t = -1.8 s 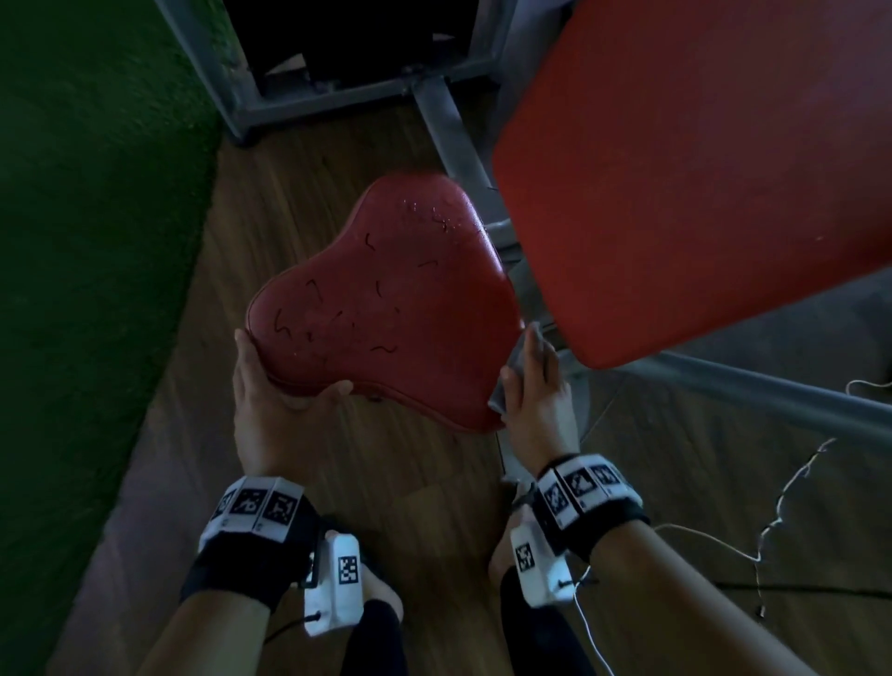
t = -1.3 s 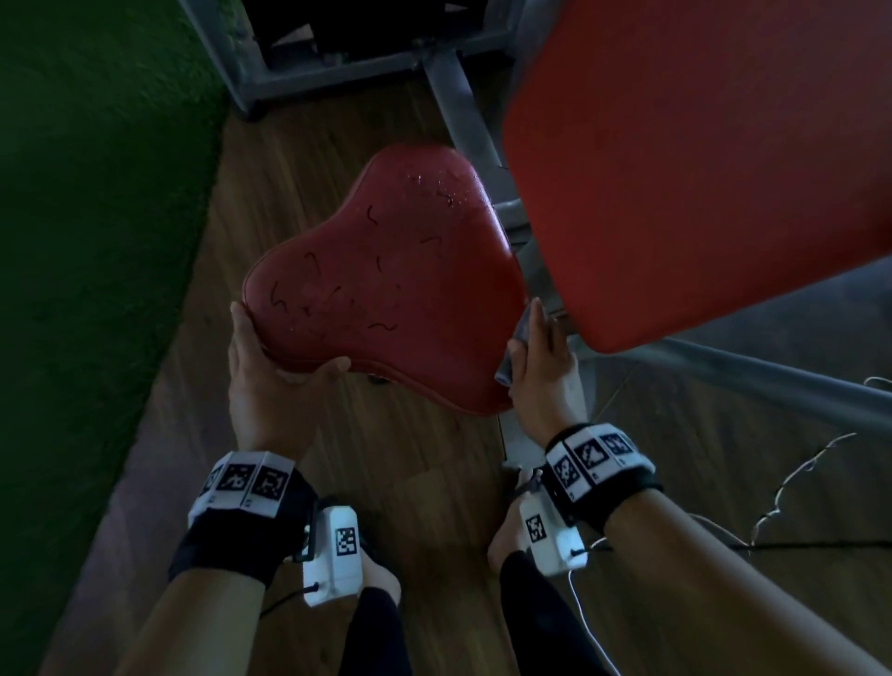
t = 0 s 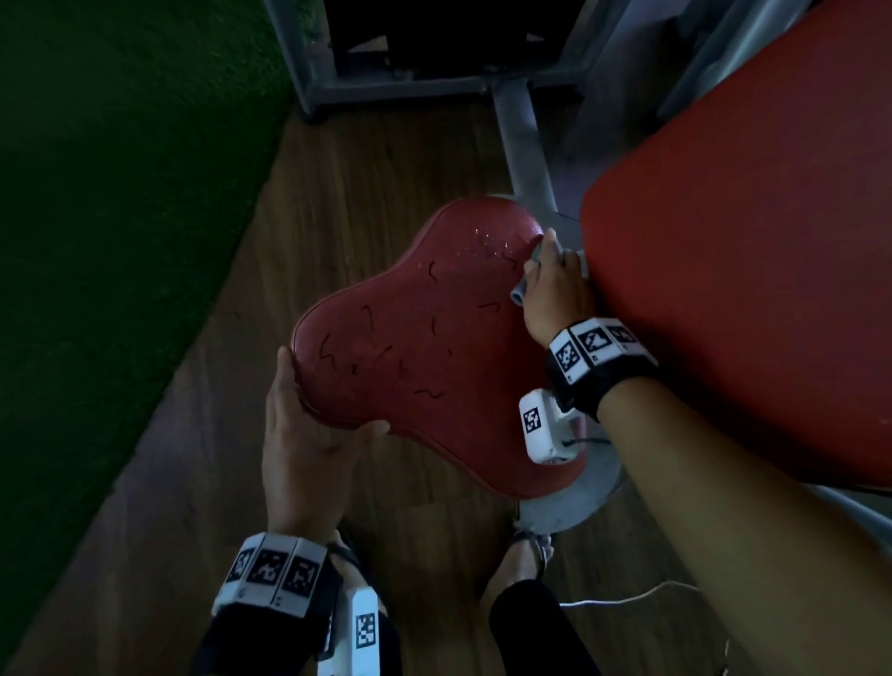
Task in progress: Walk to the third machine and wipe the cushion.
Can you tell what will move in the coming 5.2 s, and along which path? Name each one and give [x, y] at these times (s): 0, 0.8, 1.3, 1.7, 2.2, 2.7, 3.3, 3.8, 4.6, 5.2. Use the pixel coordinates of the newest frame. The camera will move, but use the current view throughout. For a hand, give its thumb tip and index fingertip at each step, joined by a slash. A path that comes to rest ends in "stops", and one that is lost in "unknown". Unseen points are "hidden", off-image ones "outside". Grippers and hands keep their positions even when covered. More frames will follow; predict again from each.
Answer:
grey cleaning cloth: [535, 276] [517, 240] [544, 322] [498, 357] [497, 372] [485, 358] [508, 329] [504, 321] [475, 231] [469, 232]
right hand: [536, 261]/[554, 229] [518, 220]/[517, 205] [542, 331]/[546, 285] [489, 370]/[501, 326] [499, 388]/[500, 341] [490, 389]/[478, 337] [507, 341]/[507, 295] [480, 352]/[470, 303] [451, 188]/[446, 192] [446, 204]/[433, 207]

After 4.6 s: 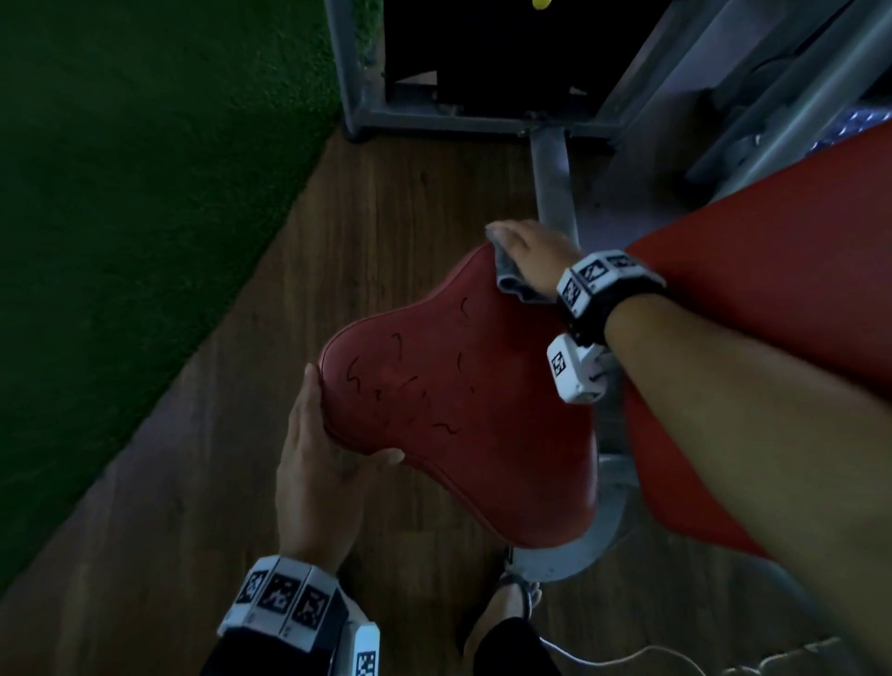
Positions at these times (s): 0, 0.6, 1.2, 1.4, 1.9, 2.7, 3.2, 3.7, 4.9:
grey cleaning cloth: [511, 270] [505, 270] [460, 292] [458, 294] [478, 294] [479, 340] [486, 333] [487, 382] [476, 474]
right hand: [495, 227]/[487, 228] [488, 241]/[474, 242] [422, 288]/[405, 291] [422, 277]/[407, 279] [465, 264]/[442, 251] [481, 329]/[462, 301] [480, 318]/[460, 293] [477, 391]/[458, 339] [485, 506]/[462, 447]

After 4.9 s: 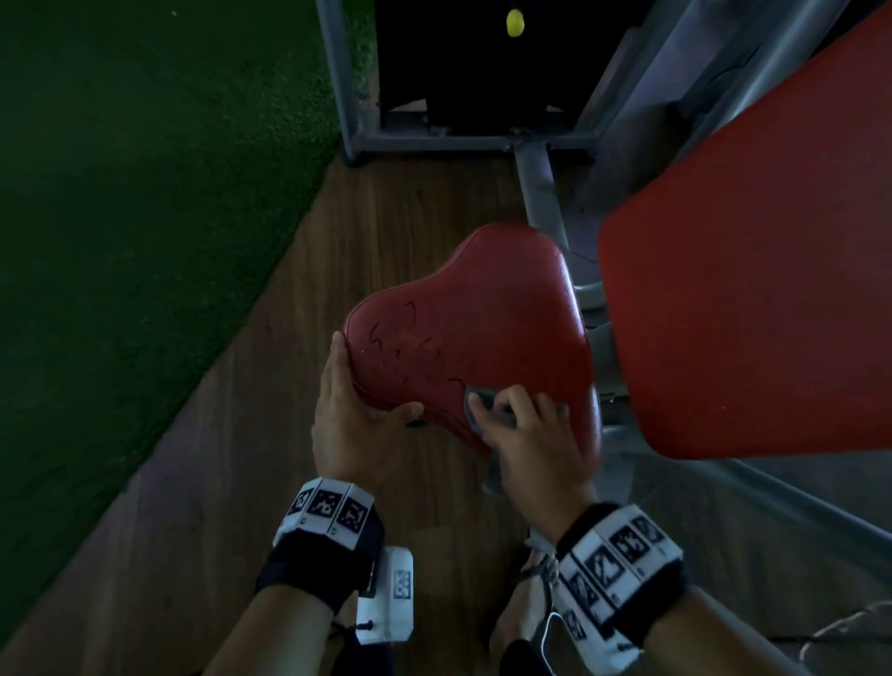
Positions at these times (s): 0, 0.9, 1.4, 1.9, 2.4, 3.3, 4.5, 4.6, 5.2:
grey cleaning cloth: [488, 422] [468, 386] [463, 386] [452, 378] [445, 370] [446, 362] [420, 295] [400, 304] [409, 304]
left hand: [421, 404]/[333, 333] [420, 405]/[335, 333] [411, 407]/[339, 331] [399, 404]/[336, 331] [400, 405]/[338, 333] [400, 401]/[337, 332] [397, 401]/[335, 326] [397, 401]/[336, 328] [401, 407]/[338, 331]
right hand: [498, 450]/[473, 400] [474, 406]/[445, 356] [462, 415]/[439, 359] [450, 402]/[429, 348] [443, 394]/[416, 339] [437, 396]/[425, 346] [390, 272]/[383, 282] [374, 284]/[360, 285] [384, 290]/[375, 290]

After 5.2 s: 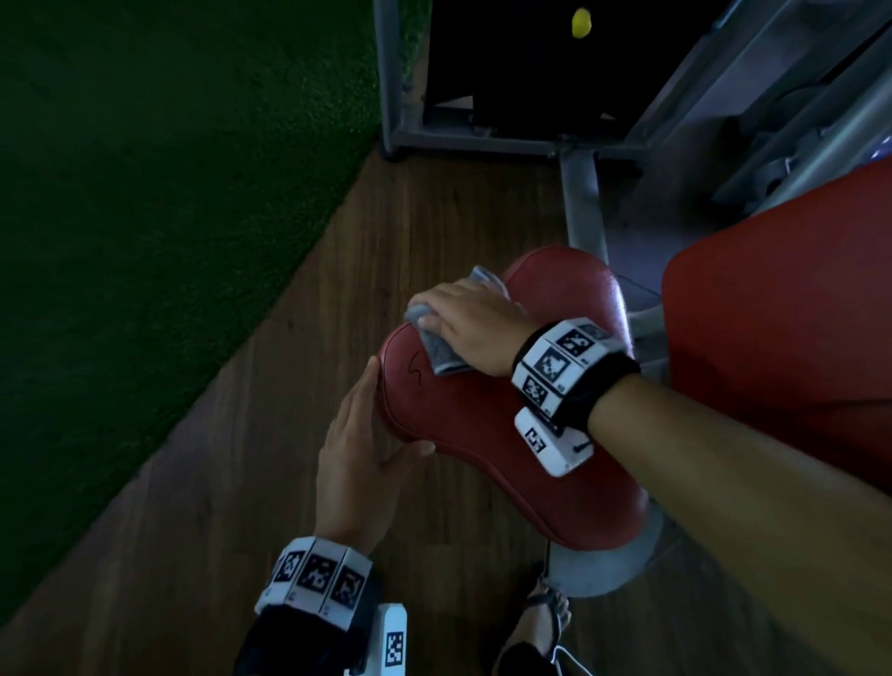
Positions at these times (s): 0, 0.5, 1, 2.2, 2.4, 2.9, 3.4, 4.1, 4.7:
grey cleaning cloth: [449, 329] [481, 300] [500, 345] [447, 331] [404, 356] [399, 408] [418, 436] [423, 384] [424, 367]
left hand: [434, 445]/[374, 358] [440, 448]/[382, 357] [442, 427]/[370, 348] [449, 321]/[438, 280] [396, 340]/[376, 308] [393, 431]/[358, 375] [427, 464]/[410, 411] [425, 399]/[419, 362] [418, 361]/[390, 312]
right hand: [424, 313]/[413, 310] [456, 291]/[451, 295] [496, 368]/[497, 314] [576, 402]/[635, 381] stops

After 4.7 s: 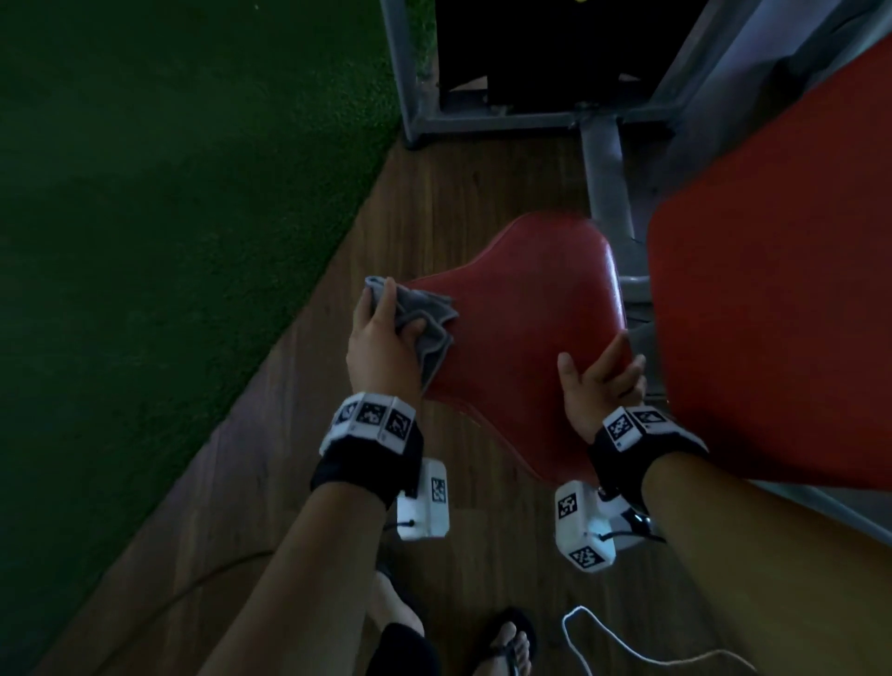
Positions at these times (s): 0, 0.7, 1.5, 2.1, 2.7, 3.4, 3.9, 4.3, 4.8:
grey cleaning cloth: [418, 323] [413, 332] [418, 378] [420, 376] [441, 394] [434, 391] [508, 440] [458, 405] [455, 398]
left hand: [412, 318]/[387, 277] [407, 322]/[373, 283] [419, 371]/[360, 351] [419, 368]/[363, 350] [447, 392]/[381, 387] [443, 394]/[377, 379] [527, 451]/[470, 407] [473, 413]/[409, 384] [469, 408]/[408, 384]
right hand: [565, 355]/[626, 334] [564, 351]/[627, 332] [562, 360]/[628, 333] [582, 413]/[622, 362] stops

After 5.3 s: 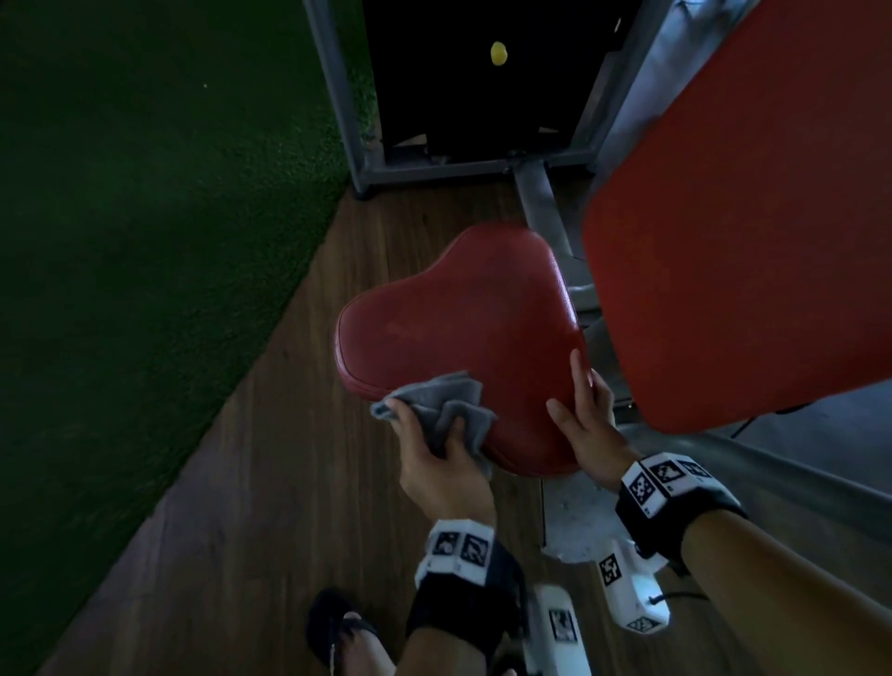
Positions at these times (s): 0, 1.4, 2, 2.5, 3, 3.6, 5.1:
grey cleaning cloth: [442, 411] [463, 345] [463, 345] [463, 345] [483, 343] [527, 401] [568, 425]
left hand: [455, 419]/[390, 396] [433, 304]/[428, 271] [419, 420]/[394, 284] [414, 404]/[397, 283] [416, 396]/[399, 283] stops
right hand: [550, 399]/[577, 348] [544, 390]/[580, 343] [548, 400]/[579, 347] [520, 372]/[528, 326] [450, 368]/[489, 316] [515, 402]/[535, 379] [541, 424]/[595, 396]

